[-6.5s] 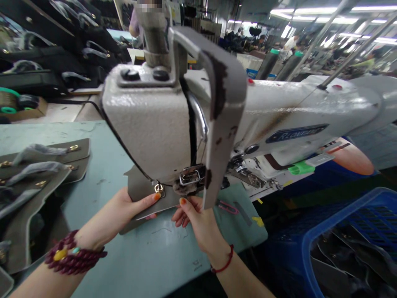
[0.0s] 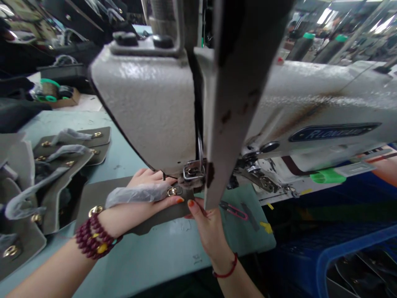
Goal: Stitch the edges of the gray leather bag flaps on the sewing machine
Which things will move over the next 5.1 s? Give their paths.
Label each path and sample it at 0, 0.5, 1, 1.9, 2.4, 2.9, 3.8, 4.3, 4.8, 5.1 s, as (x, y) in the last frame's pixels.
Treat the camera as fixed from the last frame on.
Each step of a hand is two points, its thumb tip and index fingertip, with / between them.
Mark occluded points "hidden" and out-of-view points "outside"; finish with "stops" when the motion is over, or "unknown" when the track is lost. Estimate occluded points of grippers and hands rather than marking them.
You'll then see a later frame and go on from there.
gray leather flap with wrapped handle: (140, 205) (141, 199) (147, 194) (147, 196) (149, 194) (147, 190) (150, 216) (143, 220) (173, 245) (193, 241)
right hand: (190, 201)/(182, 209) (189, 193)/(182, 201) (188, 184)/(185, 204) (192, 189)/(188, 205) (189, 189)/(186, 202) (188, 193)/(186, 205) (187, 192)/(174, 194) (174, 189)/(171, 204) (183, 195)/(185, 209) (189, 194)/(189, 207)

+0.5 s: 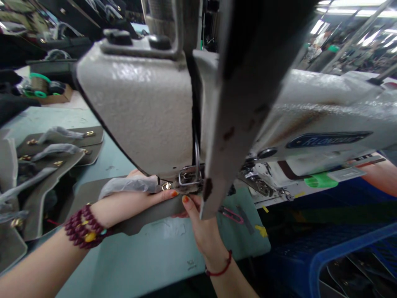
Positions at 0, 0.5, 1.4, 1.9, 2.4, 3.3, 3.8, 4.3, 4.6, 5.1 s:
gray leather flap with wrapped handle: (133, 203) (140, 198) (140, 200) (142, 198) (140, 193) (143, 221) (135, 225) (165, 252) (188, 247) (178, 254)
right hand: (185, 196)/(177, 204) (183, 187)/(179, 208) (187, 192)/(183, 209) (185, 192)/(181, 206) (183, 196)/(181, 209) (182, 196)/(169, 197) (169, 192)/(165, 208) (178, 198)/(179, 213) (184, 198)/(184, 211) (187, 230)/(179, 243)

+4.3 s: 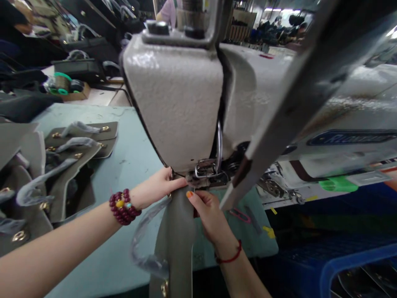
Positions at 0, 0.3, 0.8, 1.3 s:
gray leather flap with wrapped handle: (176, 244) (197, 241) (186, 246) (187, 245)
left hand: (191, 188)/(190, 180) (185, 183)/(189, 177) (188, 213)/(187, 199) unknown
right hand: (188, 194)/(188, 208) (194, 194)/(193, 207) (195, 225)/(187, 237) (198, 230)/(202, 254)

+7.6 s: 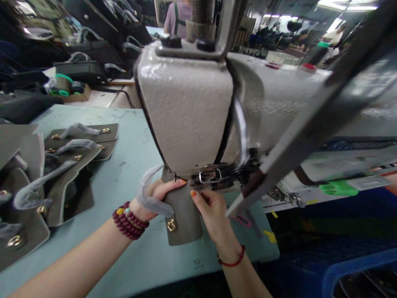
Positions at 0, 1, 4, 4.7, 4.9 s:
gray leather flap with wrapped handle: (182, 207) (181, 201) (181, 197) (183, 203) (185, 202)

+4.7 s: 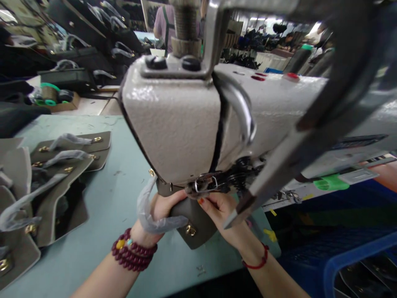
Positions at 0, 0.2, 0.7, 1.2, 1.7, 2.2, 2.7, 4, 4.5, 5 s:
gray leather flap with wrapped handle: (181, 210) (183, 209) (180, 203) (174, 200) (175, 202) (172, 202) (172, 204) (167, 191) (158, 200) (158, 203)
left hand: (191, 205)/(197, 196) (189, 190)/(199, 186) unknown
right hand: (198, 197)/(198, 211) (197, 196)/(196, 211) (193, 198)/(194, 213) (190, 207)/(191, 219) (192, 211)/(188, 231) (204, 210)/(193, 227) (194, 214)/(194, 232) (194, 204)/(189, 215) (196, 212)/(193, 223) (203, 201)/(196, 213)

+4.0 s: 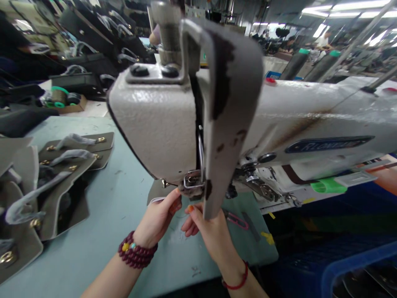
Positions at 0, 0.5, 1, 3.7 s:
gray leather flap with wrapped handle: (164, 190) (155, 199) (155, 201) (149, 194)
right hand: (189, 203)/(185, 214) (191, 211)/(189, 223) (198, 201)/(191, 212) (188, 187)/(179, 202)

